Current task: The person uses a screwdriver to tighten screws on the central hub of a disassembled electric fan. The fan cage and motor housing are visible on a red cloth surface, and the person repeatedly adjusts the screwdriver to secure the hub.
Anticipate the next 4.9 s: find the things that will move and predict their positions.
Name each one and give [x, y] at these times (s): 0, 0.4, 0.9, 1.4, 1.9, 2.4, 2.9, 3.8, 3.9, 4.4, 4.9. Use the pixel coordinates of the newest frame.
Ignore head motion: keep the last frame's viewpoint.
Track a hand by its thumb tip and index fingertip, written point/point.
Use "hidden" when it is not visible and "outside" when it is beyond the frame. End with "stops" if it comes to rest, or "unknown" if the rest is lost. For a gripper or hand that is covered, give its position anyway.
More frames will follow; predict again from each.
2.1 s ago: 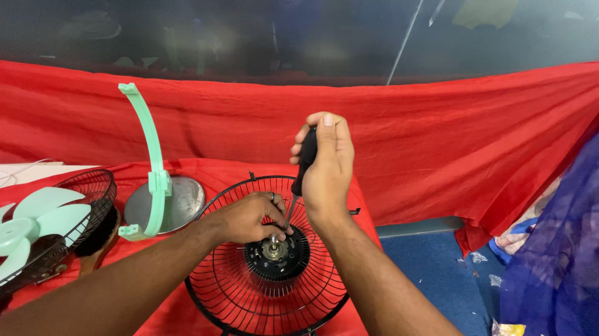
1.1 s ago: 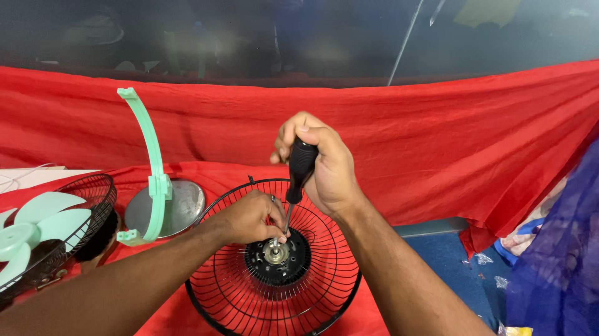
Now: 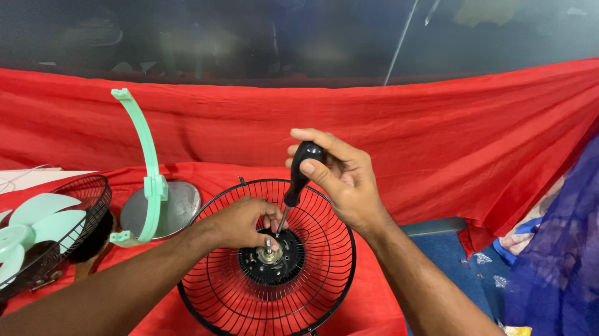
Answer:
black-handled screwdriver: [296, 187] [298, 179] [295, 185] [291, 186] [295, 195] [293, 188] [298, 196] [279, 199] [280, 203] [294, 188] [290, 185]
left hand: [274, 246]/[273, 231] [285, 248]/[270, 223] [280, 244]/[282, 238] [289, 249]/[282, 240] [292, 250]/[281, 239] [281, 242]/[284, 236] [283, 245]/[288, 241] [277, 249]/[278, 235] [280, 247]/[280, 219] [283, 258]/[285, 235] [286, 274]/[286, 222]
right hand: [303, 165]/[297, 135] [311, 125]/[292, 137] [300, 126]/[287, 137] [296, 127]/[277, 143] [300, 145]/[285, 170] [304, 132]/[285, 154] [310, 144]/[291, 175] [284, 152]/[260, 182] [279, 156]/[264, 194] [304, 140]/[292, 138] [276, 160]/[284, 129]

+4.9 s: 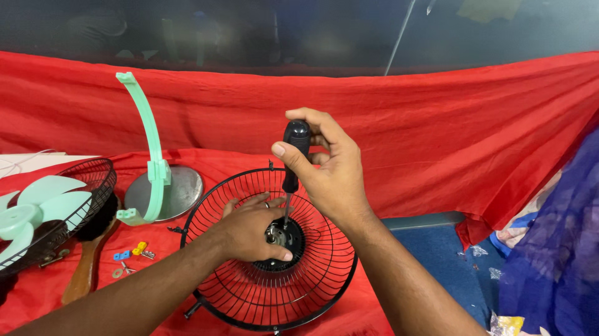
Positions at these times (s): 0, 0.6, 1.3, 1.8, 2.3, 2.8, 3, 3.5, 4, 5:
black-handled screwdriver: [292, 173] [291, 180] [296, 172] [296, 180] [300, 177] [302, 180] [299, 178] [295, 175] [286, 177] [289, 175]
left hand: [287, 263]/[286, 211] [284, 263]/[287, 217] [289, 250]/[289, 214] [289, 252]/[291, 215] stops
right hand: [278, 147]/[287, 115] [288, 167]/[288, 125] [287, 139]/[293, 114] [312, 151]/[299, 134] [297, 145]/[302, 125] [318, 152]/[307, 135] [314, 143]/[302, 126] [282, 144]/[297, 112] [273, 151]/[276, 122] [275, 140]/[286, 119]

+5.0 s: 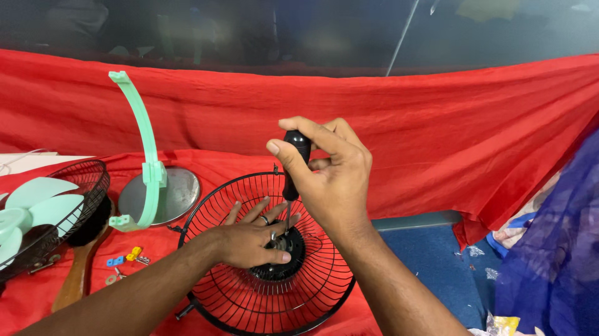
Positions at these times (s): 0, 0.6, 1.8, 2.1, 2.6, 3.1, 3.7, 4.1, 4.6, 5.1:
black-handled screwdriver: [292, 181] [292, 188] [300, 189] [305, 189] [302, 183] [301, 189] [292, 185] [299, 182] [304, 184] [296, 185]
left hand: [289, 261]/[295, 218] [289, 261]/[299, 221] [285, 260]/[297, 219] [282, 265]/[294, 229] [284, 237]/[275, 231] [277, 239]/[277, 235] [279, 236]/[276, 233] [278, 248]/[280, 231] [287, 256]/[279, 228] [288, 257]/[276, 231]
right hand: [277, 145]/[289, 123] [287, 166]/[281, 143] [301, 164]/[296, 137] [313, 163]/[300, 146] [292, 152]/[296, 128] [299, 167]/[291, 145] [275, 161]/[279, 125] [289, 155]/[289, 126] [303, 158]/[295, 126] [282, 167]/[280, 133]

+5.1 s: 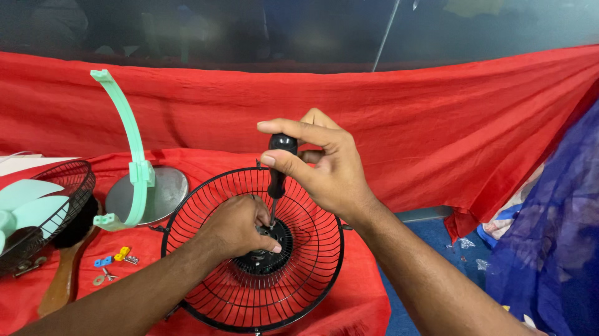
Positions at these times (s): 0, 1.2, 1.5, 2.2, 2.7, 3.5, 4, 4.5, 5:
left hand: [275, 253]/[263, 228] [274, 254]/[261, 234] [276, 254]/[265, 229] [274, 254]/[266, 226] [274, 256]/[266, 229] [274, 242]/[266, 229] [272, 241]/[265, 227] [273, 240]/[265, 225] [271, 236]/[264, 229]
right hand: [263, 161]/[260, 127] [279, 156]/[273, 126] [272, 156]/[257, 134] [260, 150]/[256, 133] [267, 132]/[256, 125] [261, 152]/[248, 133] [265, 138]/[269, 124] [274, 148]/[265, 126] [250, 146]/[256, 121]

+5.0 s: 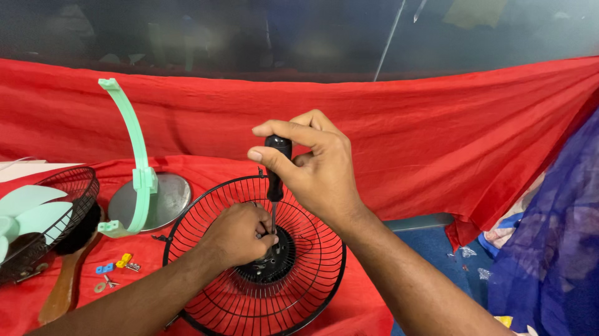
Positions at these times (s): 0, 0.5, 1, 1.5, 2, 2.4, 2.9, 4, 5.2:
black-handled screwdriver: [275, 184] [271, 188] [273, 189] [272, 191] [285, 182] [317, 159] [306, 206] [298, 215] [287, 174]
left hand: [274, 243]/[266, 236] [272, 241]/[268, 236] [271, 240]/[276, 236] [277, 243]/[270, 237] [277, 259]/[278, 229] [198, 220]/[181, 181] [197, 220]/[200, 213] [191, 221]/[198, 216] [199, 215]/[196, 187]
right hand: [255, 154]/[262, 130] [261, 166]/[254, 137] [272, 159]/[257, 138] [266, 170]/[258, 137] [276, 182]/[285, 123] [303, 160]/[309, 126] [298, 215]/[299, 186] [285, 225]/[281, 188] [291, 179]/[265, 169]

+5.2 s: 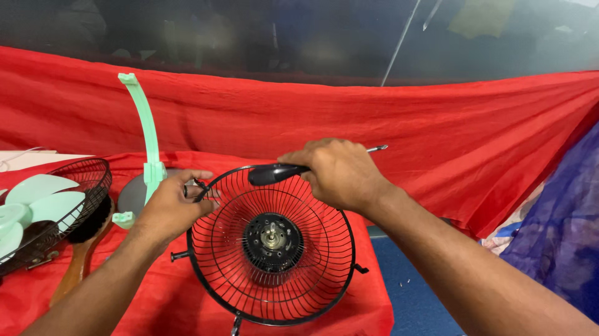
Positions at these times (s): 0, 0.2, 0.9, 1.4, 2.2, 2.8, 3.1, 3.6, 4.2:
black-handled screwdriver: [304, 168] [320, 186] [318, 158] [336, 189] [290, 267] [286, 258] [284, 258] [287, 245] [286, 248]
left hand: [213, 207]/[210, 180] [208, 201]/[201, 169] [220, 227]/[218, 217] [221, 219]/[206, 206] [226, 198]/[241, 188] [263, 213]/[271, 191] [276, 235]/[278, 232] [284, 212]/[267, 213] [281, 231]/[270, 222]
right hand: [308, 173]/[283, 163] [326, 187]/[304, 192] [315, 170]/[307, 140] [315, 201]/[318, 188] [286, 322]/[279, 271] [263, 309]/[274, 279] [257, 304]/[272, 283] [272, 292]/[282, 262] [265, 290]/[276, 264]

